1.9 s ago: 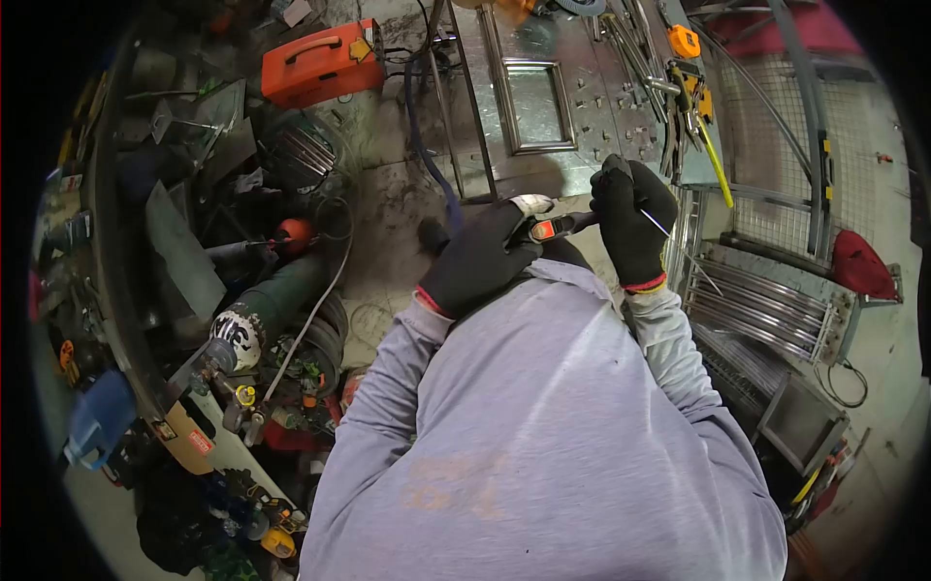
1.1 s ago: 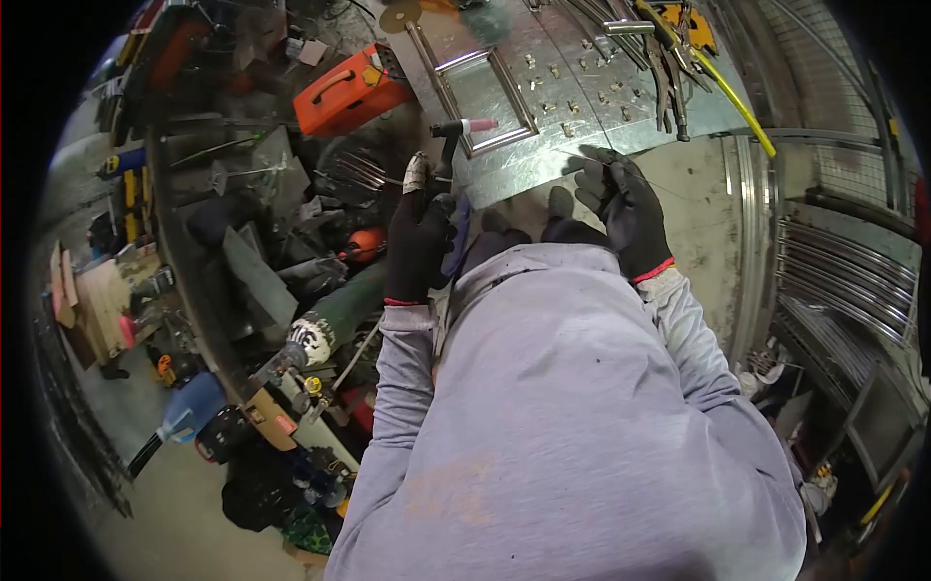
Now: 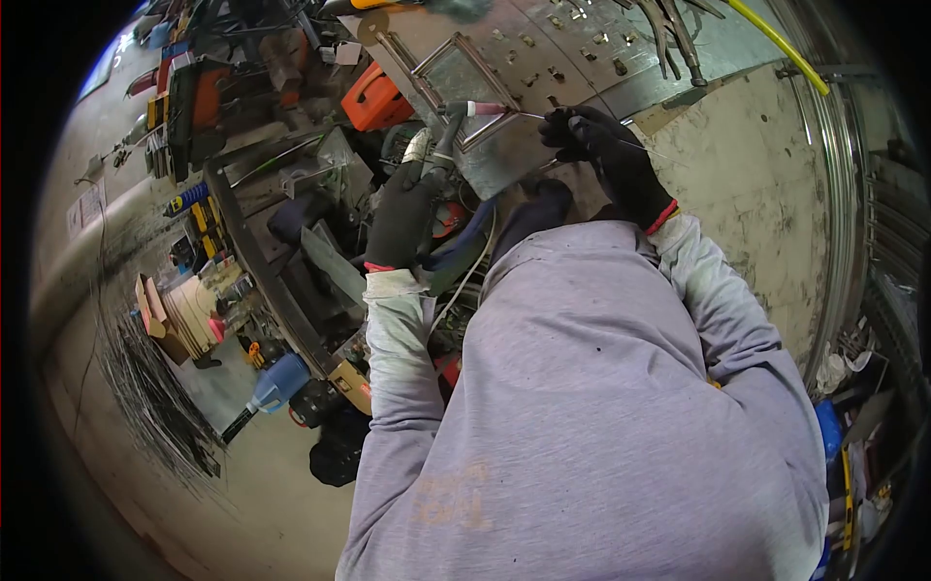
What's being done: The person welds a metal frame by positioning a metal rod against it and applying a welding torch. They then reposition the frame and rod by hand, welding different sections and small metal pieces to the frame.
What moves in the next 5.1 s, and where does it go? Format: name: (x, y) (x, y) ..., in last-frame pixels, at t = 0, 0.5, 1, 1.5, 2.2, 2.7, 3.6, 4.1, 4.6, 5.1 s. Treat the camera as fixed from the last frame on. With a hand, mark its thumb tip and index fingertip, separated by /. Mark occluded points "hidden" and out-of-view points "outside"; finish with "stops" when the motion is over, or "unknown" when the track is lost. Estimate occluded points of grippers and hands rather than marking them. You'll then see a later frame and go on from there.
right hand: (581, 122)/(555, 115) (587, 130)/(560, 115) (567, 120)/(546, 113) (562, 120)/(540, 114) (565, 123)/(546, 113) (566, 121)/(546, 112) (573, 134)/(553, 117) (568, 123)/(548, 113) (573, 139)/(558, 117) (579, 125)/(557, 114)

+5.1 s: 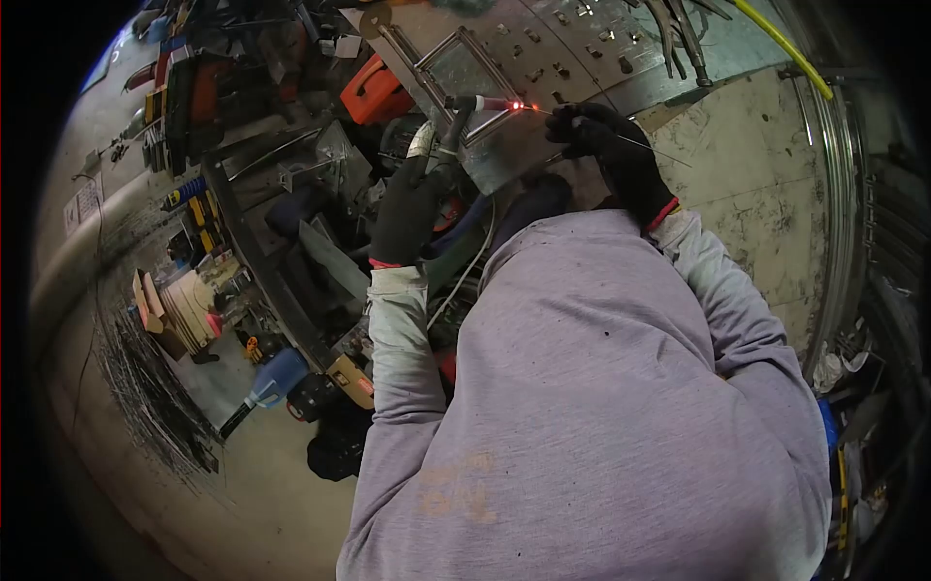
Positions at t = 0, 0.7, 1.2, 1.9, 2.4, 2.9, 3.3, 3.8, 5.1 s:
left hand: (443, 170)/(447, 162) (442, 173)/(448, 165) (444, 179)/(448, 172) (452, 174)/(454, 175) (455, 178)/(456, 172) (453, 177)/(451, 169) (457, 177)/(455, 167) (457, 178)/(458, 175) (458, 175)/(444, 139)

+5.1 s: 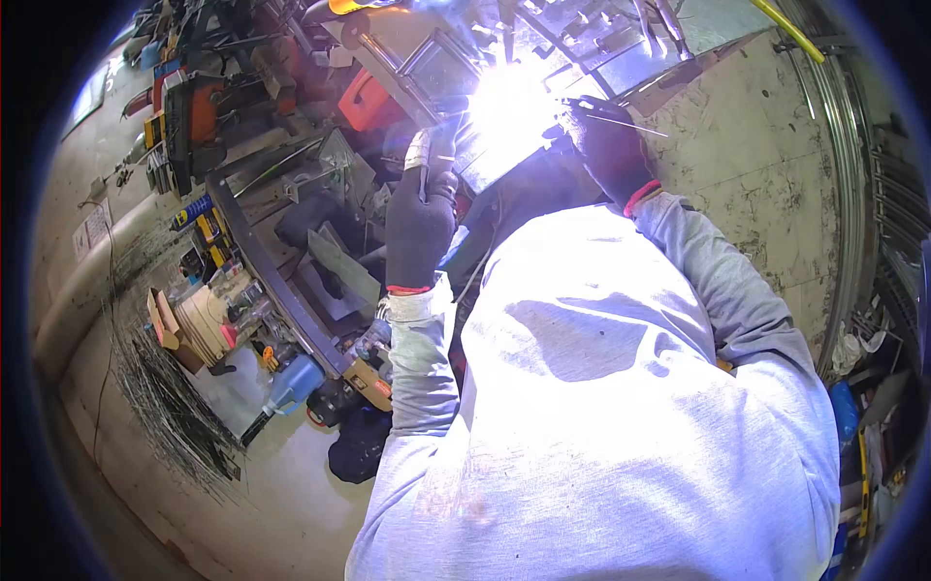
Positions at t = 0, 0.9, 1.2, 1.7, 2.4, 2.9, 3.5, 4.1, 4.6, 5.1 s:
TIG welding torch with pink nozzle: (447, 129) (450, 128) (452, 129) (452, 130) (455, 131) (458, 133) (453, 131) (366, 156) (377, 191) (386, 170)
thin metal filler rod: (594, 118) (593, 118) (592, 118) (593, 117) (592, 117) (592, 117) (602, 121) (608, 125) (656, 86) (601, 106)
left hand: (444, 176)/(428, 141) (448, 180)/(430, 149) (452, 177)/(446, 169) (451, 178)/(433, 148) (453, 182)/(432, 149) (461, 179)/(443, 154) (450, 182)/(433, 151) (411, 197)/(392, 178) (427, 214)/(418, 200) (418, 208)/(392, 186)
right hand: (563, 110)/(551, 112) (559, 110)/(549, 116) (565, 118)/(554, 114) (559, 110)/(549, 114) (558, 110)/(548, 116) (568, 131)/(559, 116) (566, 110)/(552, 113) (580, 115)/(558, 113) (655, 60)/(604, 59) (626, 84)/(595, 94)

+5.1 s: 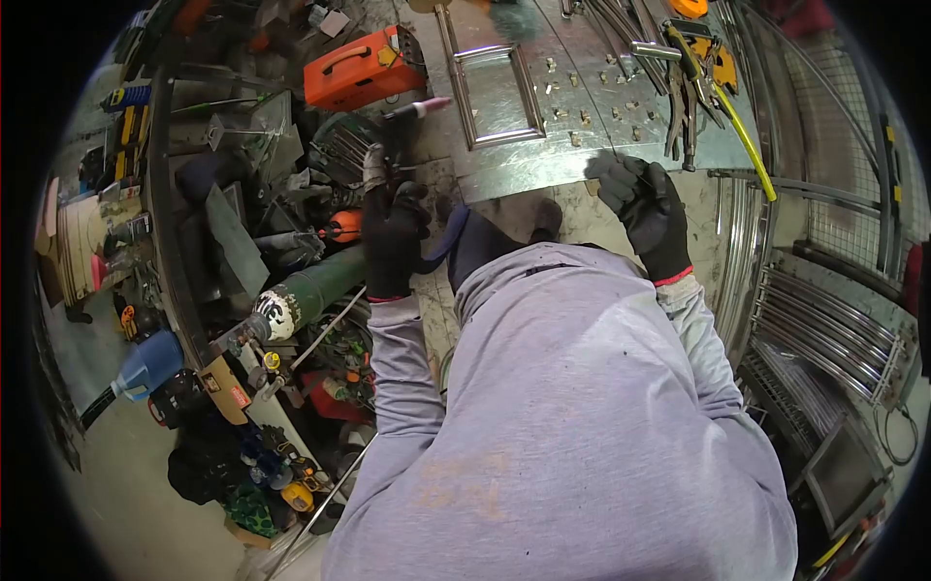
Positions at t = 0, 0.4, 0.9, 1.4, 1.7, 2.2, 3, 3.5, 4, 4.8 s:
TIG welding torch with pink nozzle: (400, 138) (472, 133) (484, 129) (434, 110) (400, 141) (360, 153) (317, 168) (331, 164) (345, 174) (425, 113)
thin metal filler rod: (628, 177) (643, 176) (636, 169) (654, 156) (591, 104) (584, 99) (573, 90) (585, 147) (595, 214) (497, 253)
rectangular steel tube frame: (496, 94) (496, 94) (496, 94) (496, 94) (496, 94) (495, 97) (476, 68) (476, 98) (496, 108) (496, 108)
left hand: (414, 192)/(391, 158) (454, 165)/(446, 132) (458, 155)/(459, 137) (437, 167)/(423, 134) (415, 185)/(396, 154) (364, 194)/(352, 169) (322, 203)/(316, 176) (335, 211)/(333, 199) (345, 219)/(342, 187) (388, 137)/(408, 114)
right hand: (656, 171)/(629, 167) (660, 165)/(633, 152) (652, 147)/(624, 132) (627, 140)/(615, 127) (555, 90)/(561, 72) (516, 81)/(532, 68) (497, 75)/(509, 61) (448, 107)/(472, 97) (577, 172)/(575, 146) (479, 218)/(487, 195)

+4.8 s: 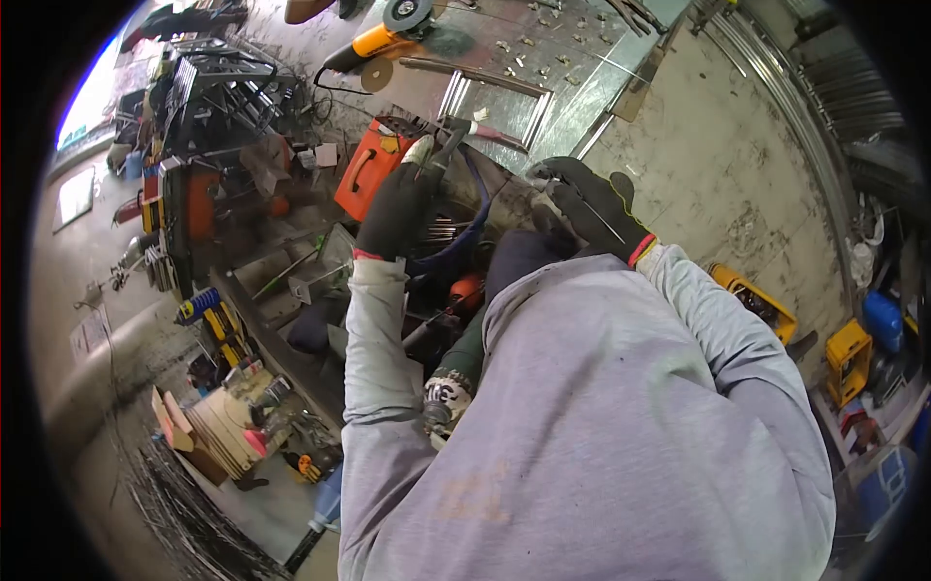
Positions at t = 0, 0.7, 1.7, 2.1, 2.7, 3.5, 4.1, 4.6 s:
TIG welding torch with pink nozzle: (448, 147) (468, 125) (474, 117) (476, 116) (474, 117) (479, 110) (474, 118) (474, 119)
thin metal filler rod: (589, 208) (560, 224) (548, 223) (548, 221) (546, 222) (546, 223) (550, 230) (551, 229)
left hand: (436, 183)/(437, 158) (431, 141)/(460, 120) (425, 137)/(458, 123) (430, 132)/(465, 121) (423, 134)/(463, 121) (434, 131)/(462, 119) (423, 140)/(460, 127) (419, 145)/(452, 131)
right hand: (554, 191)/(545, 170) (537, 196)/(537, 172) (523, 191)/(525, 170) (517, 207)/(535, 172) (520, 201)/(532, 176) (527, 204)/(529, 175) stops

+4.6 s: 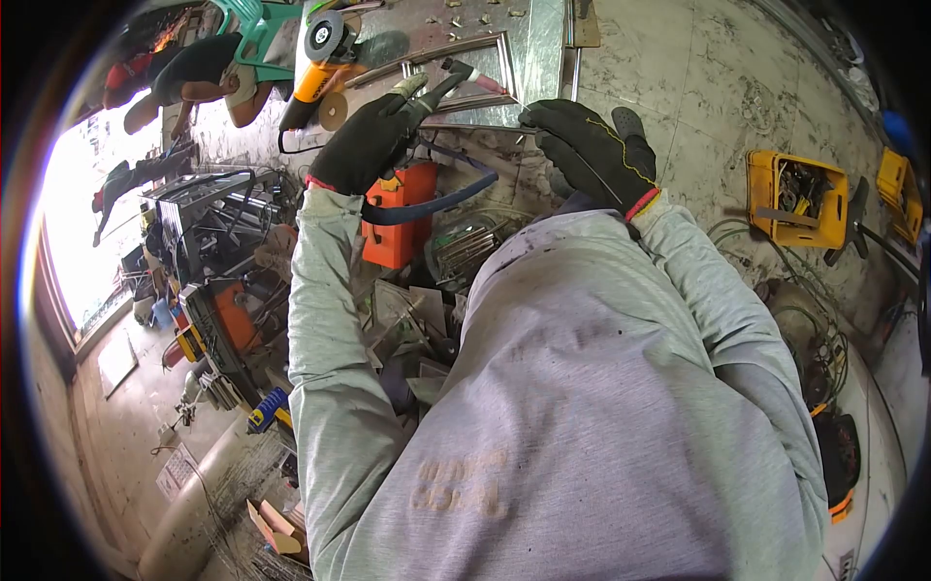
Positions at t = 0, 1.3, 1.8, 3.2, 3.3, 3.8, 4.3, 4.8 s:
TIG welding torch with pink nozzle: (441, 89) (442, 91) (442, 92) (448, 97) (449, 96) (451, 98) (453, 100) (452, 108)
thin metal filler rod: (582, 158) hidden hidden (609, 181) (609, 181) (599, 179) hidden hidden
left hand: (399, 142)/(424, 110) (410, 140)/(420, 129) (416, 138)/(431, 109) (439, 135)/(436, 110) (435, 131)/(432, 112) (435, 132)/(427, 115) (436, 139)/(434, 142) (440, 157)/(439, 138)

